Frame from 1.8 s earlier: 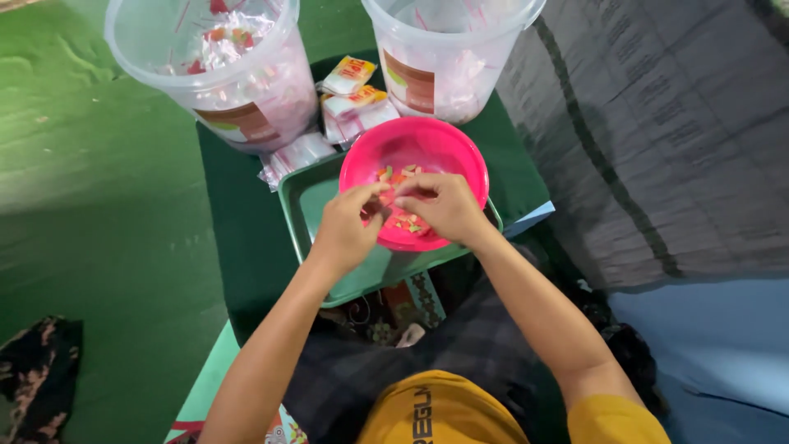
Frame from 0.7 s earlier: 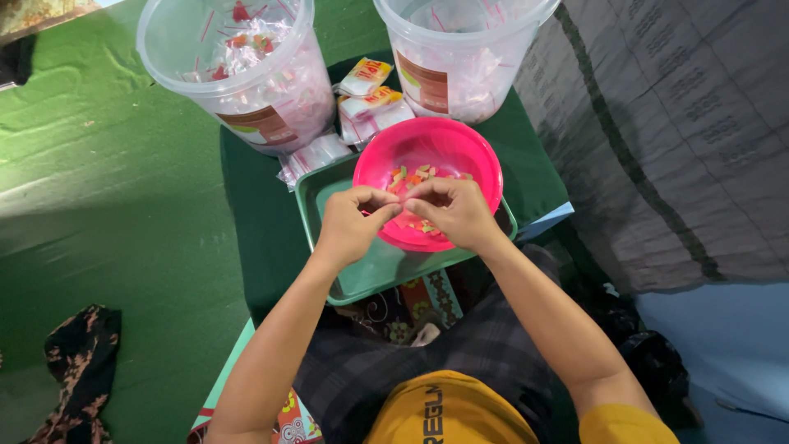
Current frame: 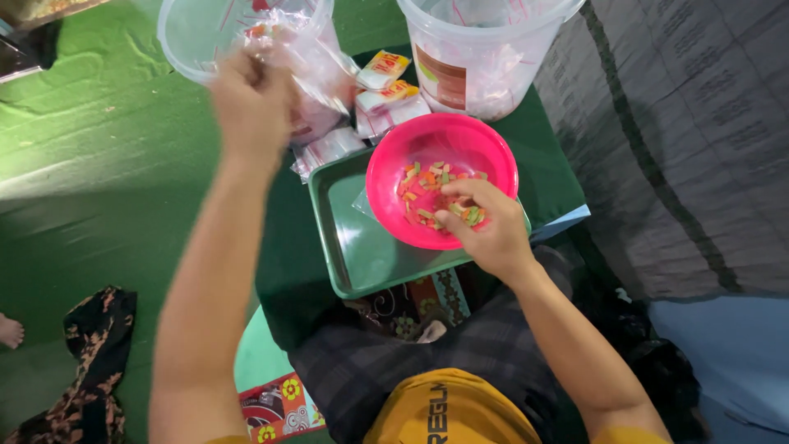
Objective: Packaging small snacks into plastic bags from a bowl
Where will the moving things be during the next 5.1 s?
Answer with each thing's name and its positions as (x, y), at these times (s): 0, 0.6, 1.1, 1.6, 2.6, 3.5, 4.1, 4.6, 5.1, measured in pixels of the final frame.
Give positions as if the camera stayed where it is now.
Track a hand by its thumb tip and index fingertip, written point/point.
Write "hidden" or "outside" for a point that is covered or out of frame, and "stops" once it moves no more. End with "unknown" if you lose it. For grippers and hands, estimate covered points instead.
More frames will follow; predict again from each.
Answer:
small clear plastic zip bag: (364, 203) (373, 219) (378, 228) (371, 231) (416, 307) (418, 335) (407, 318) (375, 310) (368, 316)
left hand: (289, 68)/(288, 69) (379, 223)/(370, 206) (383, 240)/(369, 225) (373, 253)/(367, 253) (407, 329)/(411, 318) (413, 361)/(420, 330) (407, 336)/(408, 320) (356, 317)/(359, 312) (349, 323)/(352, 317)
right hand: (439, 214)/(444, 192) (502, 273)/(503, 270) (442, 292)/(442, 290) (425, 299)/(429, 282) (404, 335)/(415, 329) (424, 333)/(426, 331) (411, 324)/(414, 313) (428, 195)/(421, 174) (400, 201)/(400, 200)

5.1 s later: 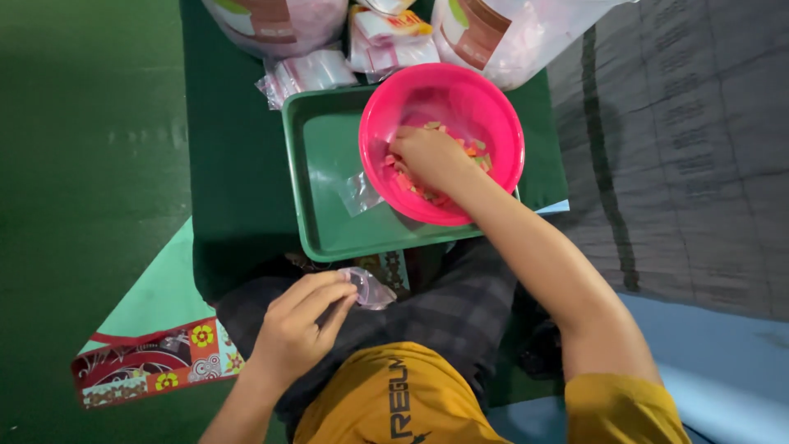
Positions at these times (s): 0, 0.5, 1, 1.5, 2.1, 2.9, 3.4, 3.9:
small clear plastic zip bag: (369, 289) (378, 166) (411, 144) (407, 140) (412, 145) (414, 161) (419, 164) hidden
pinch of colorful snack pieces: hidden (413, 130) (434, 101) (422, 114) (418, 150) (423, 171) (426, 174) hidden
left hand: (350, 296)/(353, 289) (369, 172)/(366, 168) (410, 161)/(408, 125) (408, 154)/(406, 119) (408, 154)/(409, 124) (405, 150)/(412, 144) (407, 146)/(412, 147) unknown
right hand: (394, 156)/(393, 155) (412, 142)/(411, 129) (426, 117)/(435, 100) (415, 133)/(421, 113) (426, 138)/(425, 122) (425, 155)/(426, 142) (429, 157)/(435, 143) (466, 185)/(471, 168)

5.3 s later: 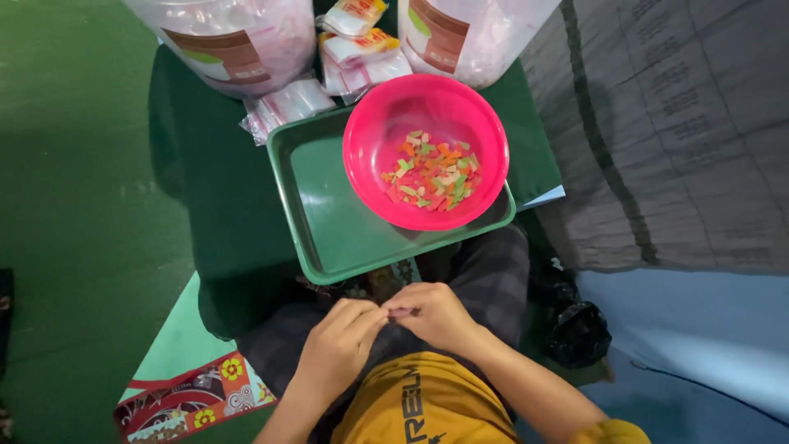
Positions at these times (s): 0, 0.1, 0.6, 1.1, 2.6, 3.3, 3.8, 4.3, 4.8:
small clear plastic zip bag: (399, 313) (398, 315) (388, 300) (397, 305) (376, 168) (395, 167) (404, 165) (406, 166) (406, 172)
pinch of colorful snack pieces: hidden hidden hidden hidden hidden (432, 146) (404, 141) (408, 153) (411, 153)
left hand: (384, 318)/(384, 312) (381, 318)/(383, 315) (399, 317)/(396, 320) (390, 335)/(398, 319) (367, 180)/(365, 178) (384, 175)/(382, 171) (395, 169)/(383, 167) (399, 174)/(391, 173) (393, 171)/(388, 171)
right hand: (388, 312)/(383, 312) (393, 305)/(387, 299) (397, 313)/(400, 316) (410, 314)/(409, 316) (435, 175)/(436, 165) (436, 145)/(434, 129) (414, 142)/(414, 125) (415, 142)/(414, 127) (419, 151)/(416, 129)

